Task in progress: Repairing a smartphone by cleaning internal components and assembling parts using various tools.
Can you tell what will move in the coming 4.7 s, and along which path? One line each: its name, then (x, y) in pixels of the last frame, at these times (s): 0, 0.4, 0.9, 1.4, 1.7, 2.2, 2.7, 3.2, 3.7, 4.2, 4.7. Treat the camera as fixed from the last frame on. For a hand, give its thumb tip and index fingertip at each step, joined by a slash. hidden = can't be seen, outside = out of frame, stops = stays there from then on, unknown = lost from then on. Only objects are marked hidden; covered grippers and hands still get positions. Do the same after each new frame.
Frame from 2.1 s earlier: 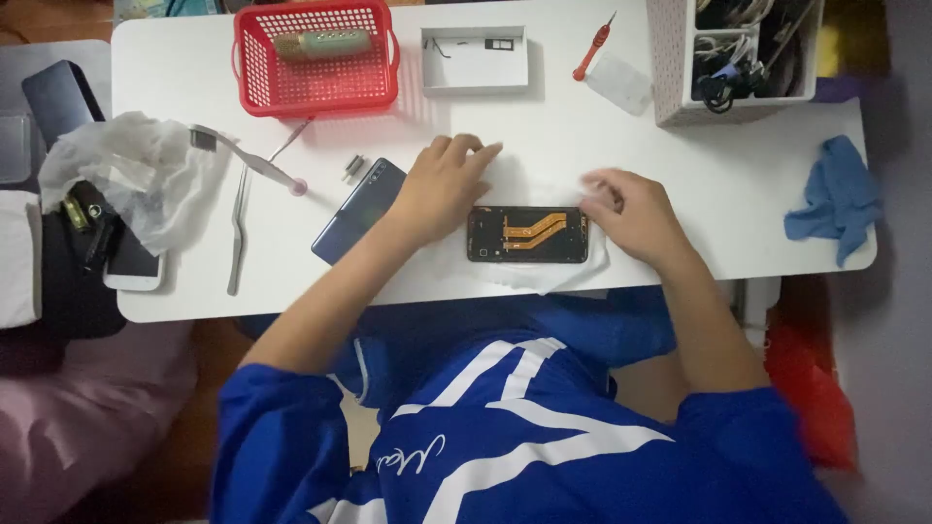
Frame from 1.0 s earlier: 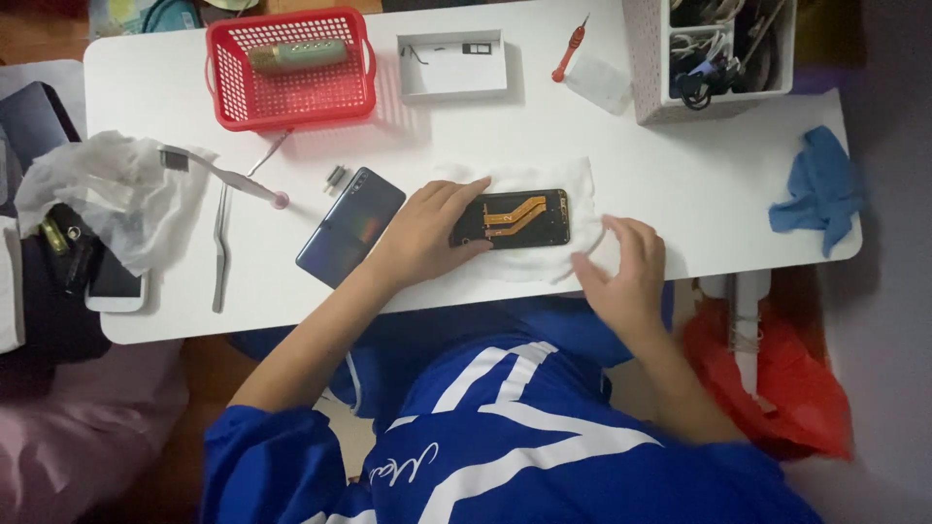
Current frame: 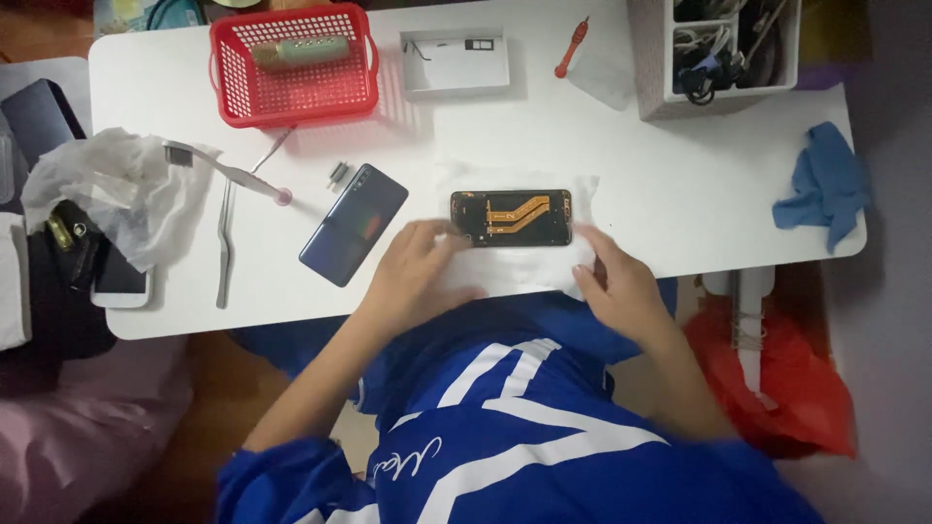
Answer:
opened phone body with orange flex cables: (511, 218) (511, 218) (511, 218) (511, 218) (511, 218) (509, 237) (511, 240) (498, 206) (480, 200) (487, 215) (498, 213)
white cleaning wipe: (524, 262) (518, 263) (516, 233) (515, 227) (515, 225) (513, 248) (514, 252) (503, 219) (516, 213) (510, 231) (526, 231)
left hand: (474, 286)/(465, 241) (440, 278)/(441, 281) (432, 215)/(437, 215) (435, 178)/(449, 156) (433, 180)/(434, 183) (429, 236)/(432, 241) (456, 244)/(441, 229) (423, 204)/(424, 209) (382, 208)/(387, 208) (418, 224)/(423, 224) (501, 249)/(490, 193)
right hand: (581, 271)/(579, 237) (595, 270)/(585, 258) (588, 199)/(598, 207) (577, 171)/(564, 148) (577, 166)/(577, 173) (588, 216)/(588, 222) (576, 227)/(587, 237) (587, 188)/(576, 200) (628, 176)/(618, 194) (599, 187)/(606, 212) (553, 182)/(555, 184)

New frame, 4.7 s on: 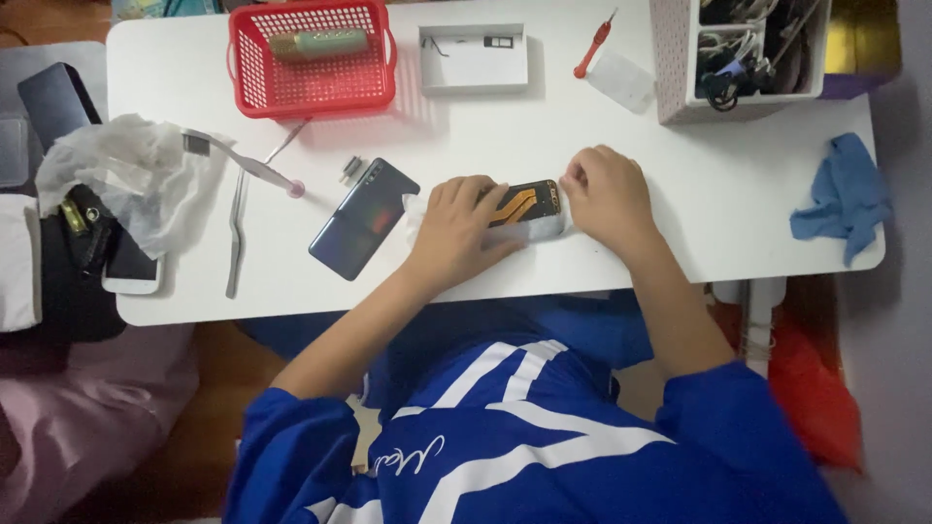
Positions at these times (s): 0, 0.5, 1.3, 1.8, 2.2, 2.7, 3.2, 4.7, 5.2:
opened phone body with orange flex cables: (513, 208) (508, 216) (509, 218) (509, 215) (502, 223) (496, 230) (506, 172) (500, 267) (490, 264)
white cleaning wipe: (539, 227) (534, 239) (535, 237) (520, 237) (507, 242) (505, 252) (509, 172) (492, 201) (490, 249)
left hand: (513, 245)/(504, 188) (514, 249)/(503, 192) (505, 237)/(502, 196) (458, 253)/(451, 200) (429, 234)/(437, 233) (401, 227)/(411, 227) (385, 164)/(399, 181) (483, 221)/(475, 185) (531, 326)/(473, 226)
right hand: (568, 179)/(570, 180) (565, 188)/(570, 183) (559, 233)/(573, 222) (572, 200)/(579, 211) (585, 200)/(581, 194) (574, 224)/(578, 224) (634, 148)/(622, 190) (511, 206)/(505, 223) (493, 253)/(481, 252)

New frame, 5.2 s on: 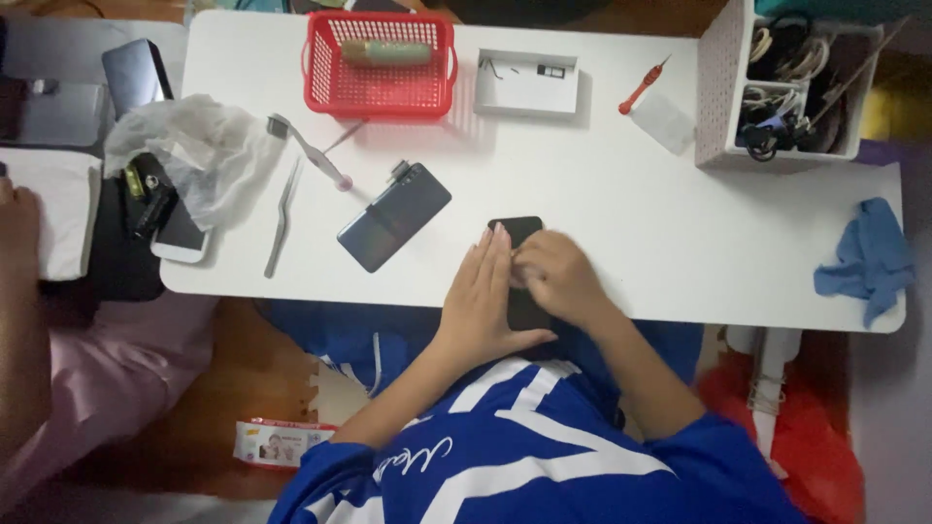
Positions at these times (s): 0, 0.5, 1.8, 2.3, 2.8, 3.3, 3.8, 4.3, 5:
opened phone body with orange flex cables: (520, 277) (518, 277) (519, 279) (517, 270) (524, 274) (514, 248) (493, 237) (536, 228) (544, 226)
white cleaning wipe: (517, 263) (525, 280) (537, 235) (522, 297) (536, 273) (530, 271) (567, 235) (520, 234) (517, 228)
left hand: (551, 342)/(508, 238) (543, 342)/(493, 237) (549, 341)/(496, 236) (540, 343)/(511, 244) (518, 337)/(530, 265) (510, 279)/(492, 225) (494, 277)/(439, 211) (521, 270)/(483, 224) (517, 276)/(489, 226)
right hand: (520, 267)/(509, 265) (544, 285)/(527, 283) (538, 237)/(536, 240) (509, 301)/(512, 297) (524, 274)/(531, 269) (525, 275)/(536, 266) (573, 220)/(572, 219) (527, 253)/(510, 244) (507, 260)/(510, 252)

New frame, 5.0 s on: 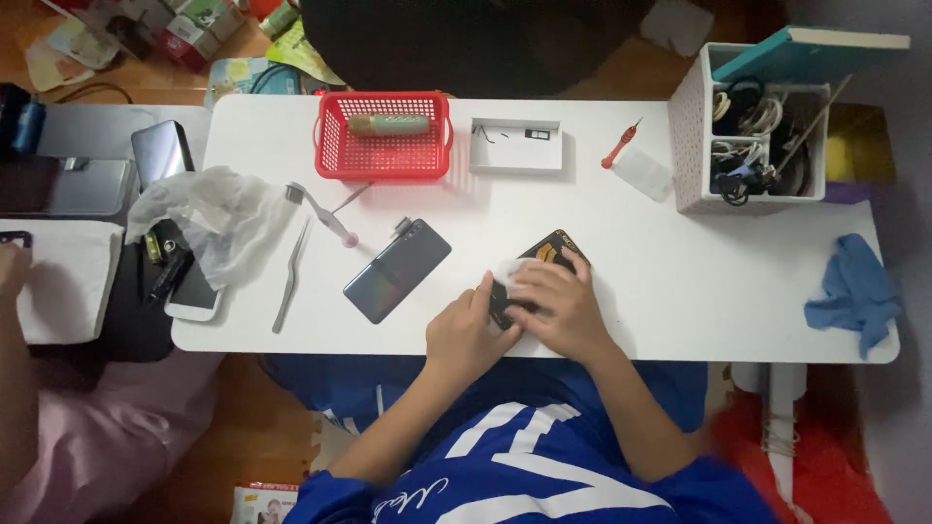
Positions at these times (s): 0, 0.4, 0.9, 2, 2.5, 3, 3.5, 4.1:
opened phone body with orange flex cables: (539, 272) (546, 278) (551, 277) (551, 262) (553, 256) (554, 255) (528, 270) (505, 254)
white cleaning wipe: (514, 275) (534, 274) (525, 311) (539, 306) (556, 291) (601, 265) (578, 277) (497, 329)
left hand: (517, 321)/(487, 274) (523, 322)/(491, 272) (520, 328)/(497, 275) (538, 321)/(500, 263) (535, 309)/(502, 262) (531, 305)/(510, 253) (498, 314)/(480, 263) (478, 299)/(454, 245)
right hand: (506, 306)/(508, 298) (529, 284)/(519, 275) (525, 310)/(523, 318) (532, 307)/(533, 306) (541, 293)/(548, 285) (601, 267)/(597, 259) (579, 281)/(575, 275) (501, 337)/(499, 329)

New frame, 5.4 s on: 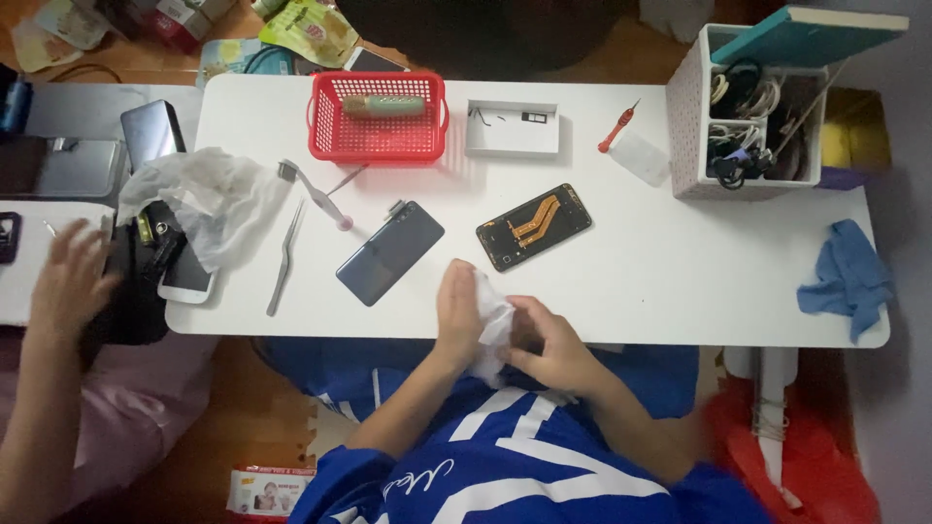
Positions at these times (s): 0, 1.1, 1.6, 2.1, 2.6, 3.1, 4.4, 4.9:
white cleaning wipe: (491, 323) (642, 273) (745, 242) (728, 236) stops
dark blue phone back cover: (390, 253) (392, 244) (419, 269) (410, 277) stops
pink and white toothbrush: (316, 195) (316, 195) (316, 195) (316, 195) (316, 195) (316, 195) (106, 275) (95, 275)
white smartphone: (186, 271) (186, 271) (186, 271) (188, 254) (199, 256) (203, 246) stops
left hand: (458, 266)/(478, 283) (435, 297)/(408, 257) (429, 311)/(408, 271) (251, 263)/(219, 245) (278, 264)/(278, 259) (272, 256)/(271, 248) (168, 272)/(163, 281) (142, 273)/(67, 293)
right hand: (498, 355)/(501, 298) (640, 275)/(629, 252) (675, 263)/(704, 226) (662, 260)/(659, 238) (661, 256)/(660, 234) stops

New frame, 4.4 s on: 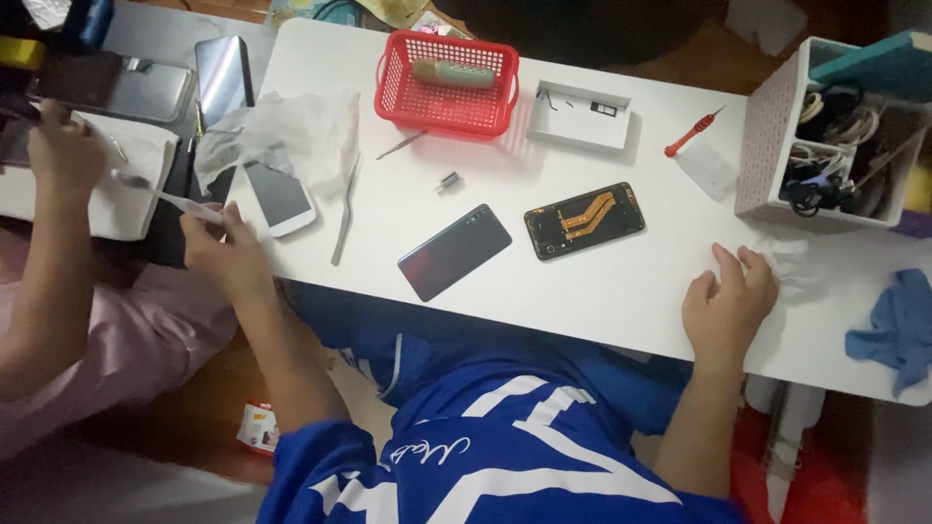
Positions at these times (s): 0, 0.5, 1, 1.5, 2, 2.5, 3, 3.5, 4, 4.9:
paintbrush with black handle: hidden (103, 70) (256, 144) (268, 158) (286, 166) (284, 166) (286, 155) (201, 237) (632, 307) (637, 185)
large crumpled stained wipe: (288, 138) (288, 138) (288, 138) (288, 138) (288, 138) (288, 138) (343, 168) (352, 204) stops
left hand: (227, 207)/(221, 215) (207, 203)/(140, 210) (305, 155)/(292, 145) (328, 174)/(310, 183) (320, 210)/(300, 200) (325, 197)/(281, 189) (281, 184)/(268, 166) (213, 239)/(209, 219) (610, 339)/(586, 353) (596, 245)/(587, 174)
right hand: (713, 274)/(717, 248) (712, 273)/(716, 247) (712, 273)/(715, 249) (712, 273)/(716, 247) (709, 272)/(715, 248) (710, 272)/(716, 246) (710, 274)/(717, 249) (716, 277)/(718, 253) (624, 252)/(623, 231) (609, 167)/(605, 178)

